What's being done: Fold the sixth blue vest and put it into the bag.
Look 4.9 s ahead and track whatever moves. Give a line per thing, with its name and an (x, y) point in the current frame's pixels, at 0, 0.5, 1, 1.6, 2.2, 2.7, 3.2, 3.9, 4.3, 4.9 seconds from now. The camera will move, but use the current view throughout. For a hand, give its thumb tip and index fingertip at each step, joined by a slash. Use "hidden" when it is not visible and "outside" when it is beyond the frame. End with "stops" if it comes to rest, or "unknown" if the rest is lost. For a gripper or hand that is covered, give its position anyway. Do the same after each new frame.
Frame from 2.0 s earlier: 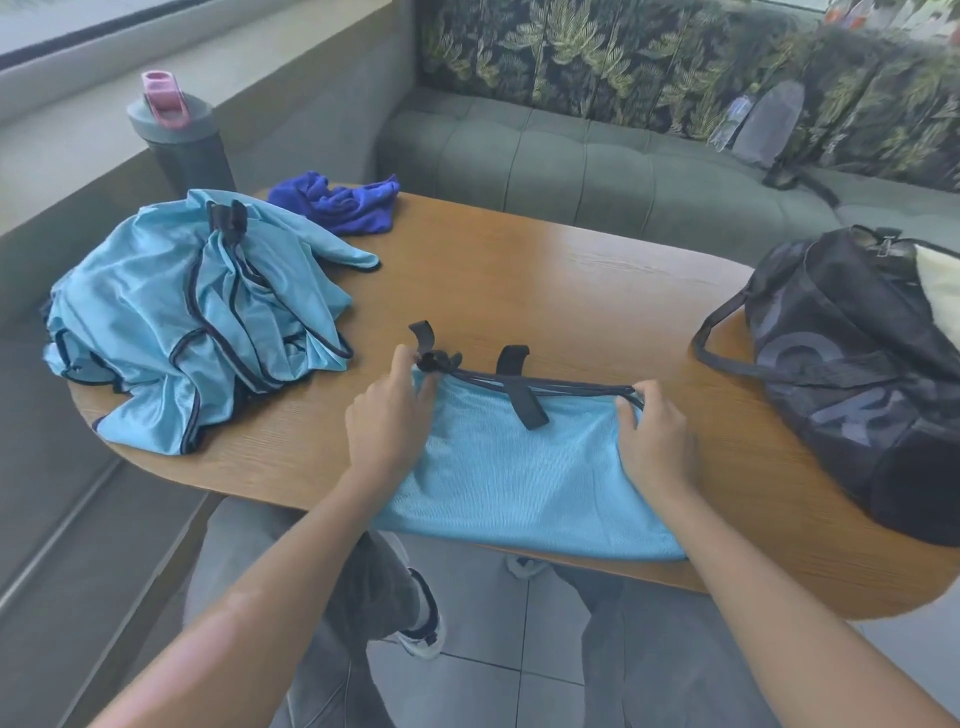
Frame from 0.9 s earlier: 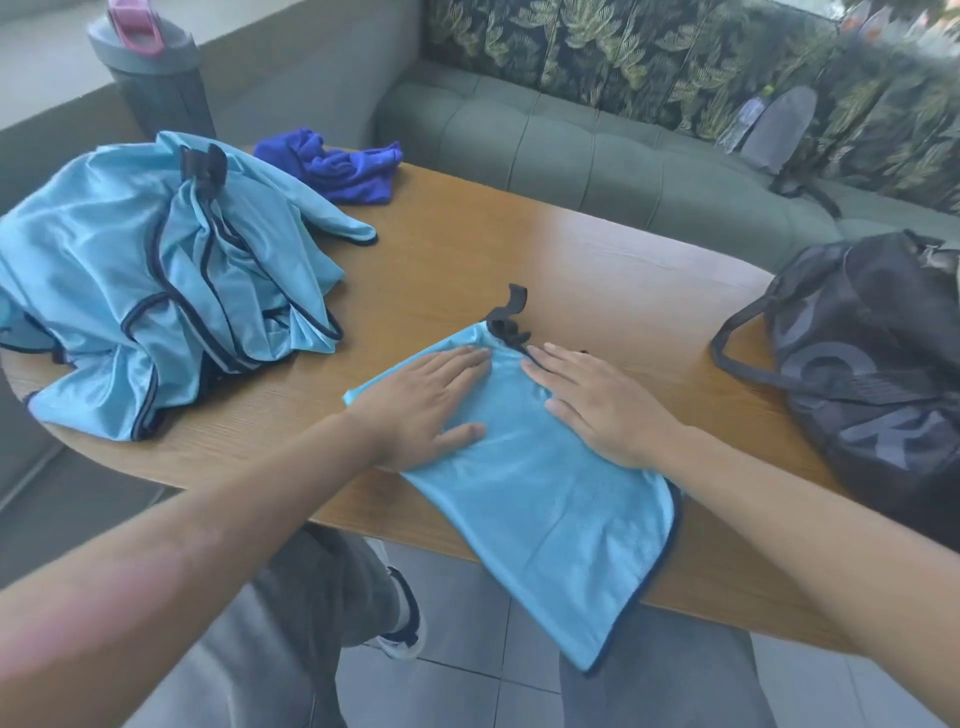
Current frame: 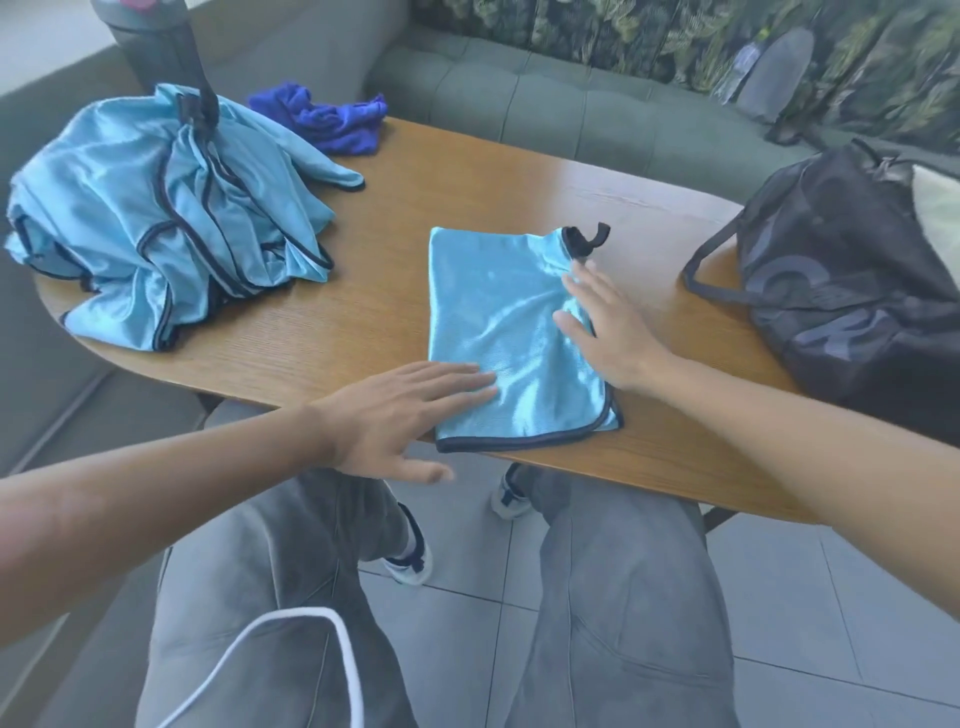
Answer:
light blue vest with black trim: (513, 339) (513, 331) (502, 333) (502, 325) (523, 317) (521, 305) (527, 315) (541, 349) (535, 383) (547, 363)
left hand: (459, 462)/(493, 383) (484, 394)/(488, 390) (448, 253)/(450, 315) (462, 254)/(438, 278) (497, 310)/(507, 288) (496, 297)/(513, 266) (493, 319)/(501, 281) (465, 380)/(507, 358) (461, 477)/(505, 398) (487, 351)/(479, 363)
right hand: (557, 309)/(566, 273) (572, 491)/(556, 379) (575, 388)/(584, 365) (571, 307)/(577, 332) (578, 293)/(588, 268) (576, 348)/(559, 318) (635, 330)/(606, 304) (553, 428)/(569, 364) (570, 481)/(575, 399) (597, 386)/(598, 374)

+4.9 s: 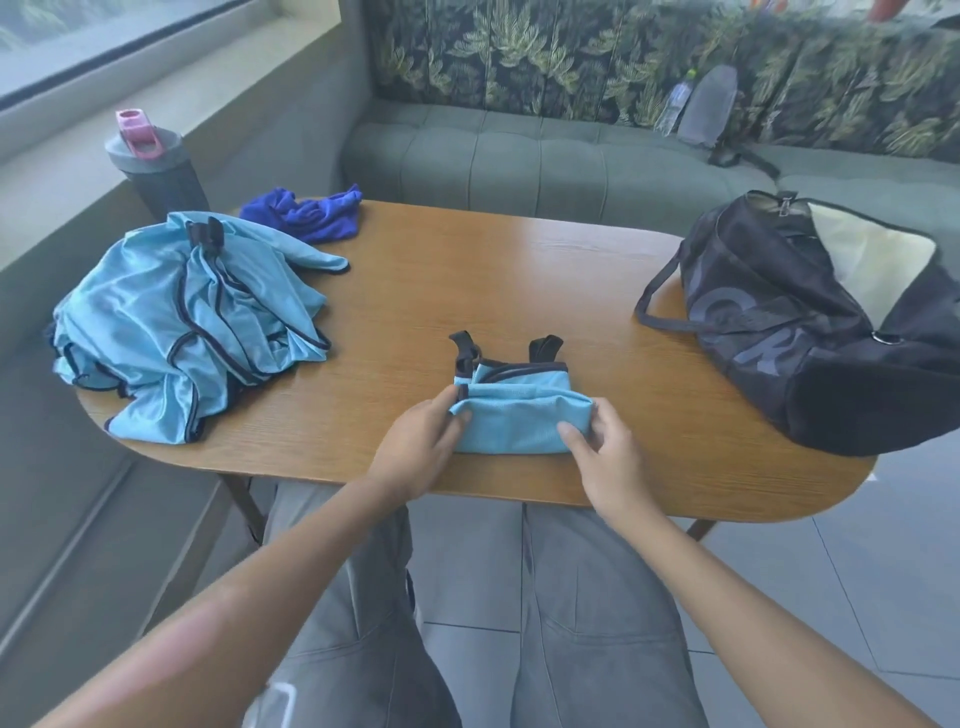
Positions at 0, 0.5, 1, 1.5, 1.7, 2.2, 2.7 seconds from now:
light blue vest with black trim: (519, 411) (511, 396) (529, 396) (522, 394) (521, 390) (531, 373) (563, 354)
left hand: (467, 408)/(462, 419) (463, 369)/(444, 402) (513, 406)/(517, 354) (515, 401)/(519, 353) (523, 419)/(521, 351) (497, 384)/(503, 378) (545, 345)/(555, 356)
right hand: (564, 425)/(564, 415) (559, 366)/(569, 385) (560, 362)/(576, 377) (541, 430)/(542, 376) (559, 410)/(543, 384) (569, 358)/(570, 351) (602, 337)/(601, 331)

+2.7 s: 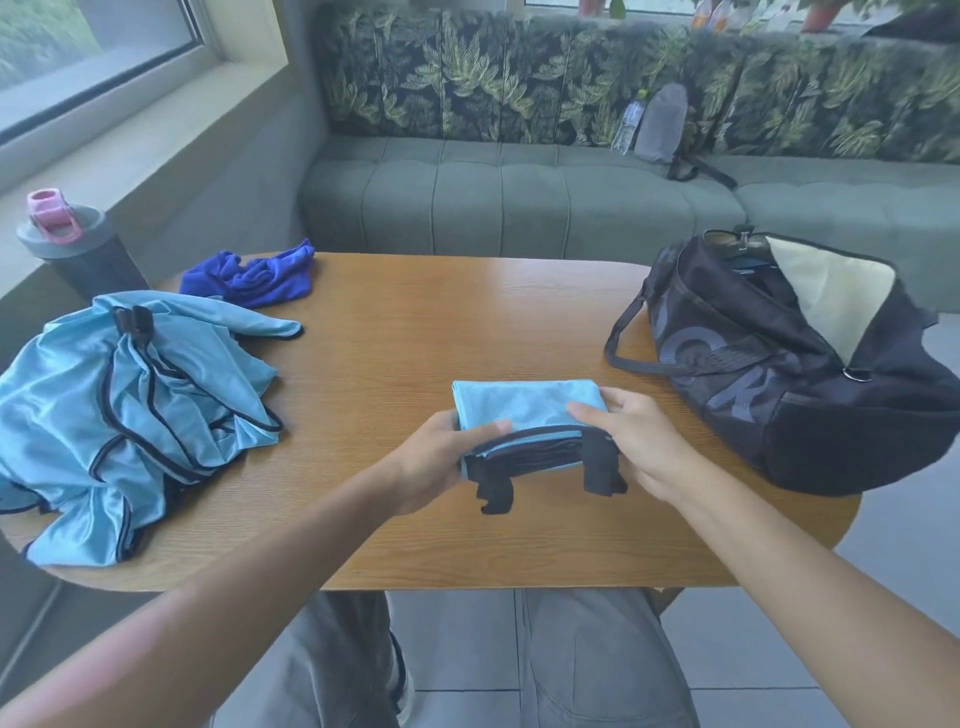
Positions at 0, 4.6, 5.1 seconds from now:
right hand: (569, 403)/(568, 392) (716, 248)/(703, 248) unknown

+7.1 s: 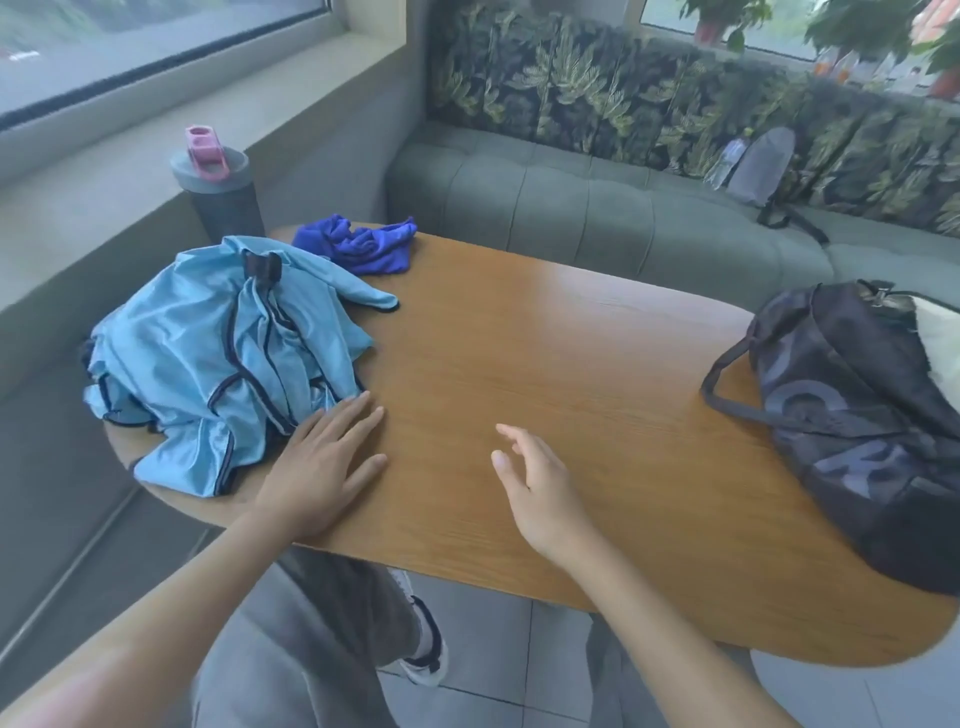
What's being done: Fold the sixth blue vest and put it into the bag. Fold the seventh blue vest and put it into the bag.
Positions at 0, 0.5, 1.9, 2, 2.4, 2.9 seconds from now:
light blue vest with black trim: (237, 348) (244, 356) (418, 367) (420, 365) (457, 377) (534, 394)
left hand: (383, 450)/(378, 405) (379, 449)/(376, 406) (388, 453)/(363, 385) (387, 450)/(361, 384) (407, 476)/(394, 393) (426, 445)/(407, 411)
right hand: (498, 449)/(496, 426) (310, 327)/(333, 309) (470, 410)/(469, 366) (472, 408)/(473, 380) (613, 384)/(619, 386) (596, 431)/(609, 429)

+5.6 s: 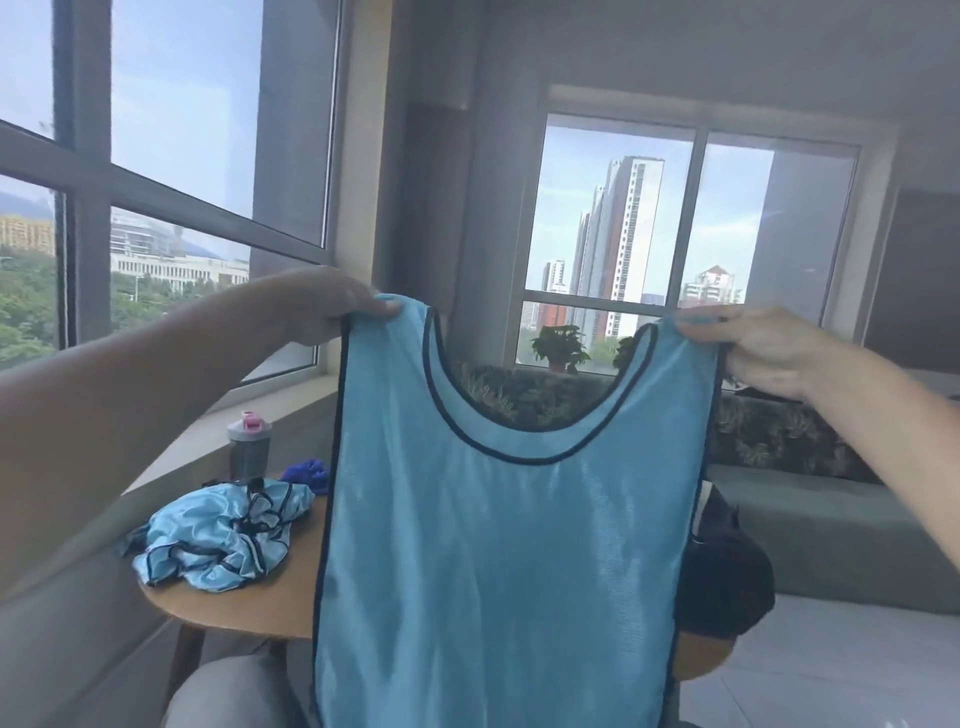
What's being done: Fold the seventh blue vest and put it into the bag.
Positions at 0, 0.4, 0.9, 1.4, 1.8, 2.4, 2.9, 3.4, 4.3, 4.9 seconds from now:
light blue vest with black trim: (507, 563) (488, 570) (511, 588) (475, 632) (457, 619) (460, 629) (457, 645) (462, 636) (460, 585) (465, 584)
left hand: (397, 306)/(396, 318) (390, 312)/(367, 325) (379, 358)/(371, 370) (382, 408)/(373, 417) (383, 449)/(376, 449) (399, 505)/(390, 506) (390, 526)/(391, 520) (421, 535)/(418, 523) (434, 493)/(434, 482) (441, 510)/(437, 500)
right hand: (682, 325)/(667, 320) (669, 357)/(685, 374) (678, 371)/(677, 377) (657, 445)/(653, 446) (609, 475)/(600, 470) (560, 528)/(547, 520) (536, 534)/(539, 531) (511, 551)/(519, 536) (504, 503)/(509, 494) (511, 534)/(516, 521)

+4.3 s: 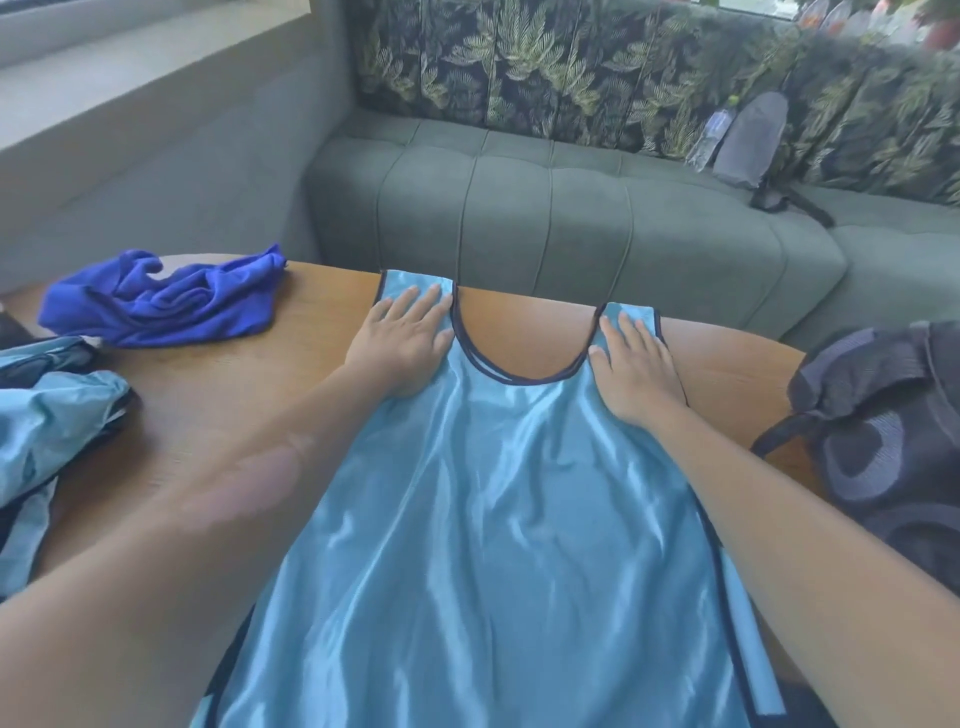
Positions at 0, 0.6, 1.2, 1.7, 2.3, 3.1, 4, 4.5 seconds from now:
light blue vest with black trim: (502, 548) (519, 638) (519, 638) (519, 638) (519, 638) (535, 638) (544, 664) (543, 635)
left hand: (445, 327)/(445, 292) (459, 414)/(450, 372) (444, 530)/(419, 452) outside/(432, 654) outside outside outside outside
right hand: (598, 347)/(608, 319) (638, 499)/(648, 448) (678, 552)/(723, 499) outside/(728, 711) outside outside outside outside

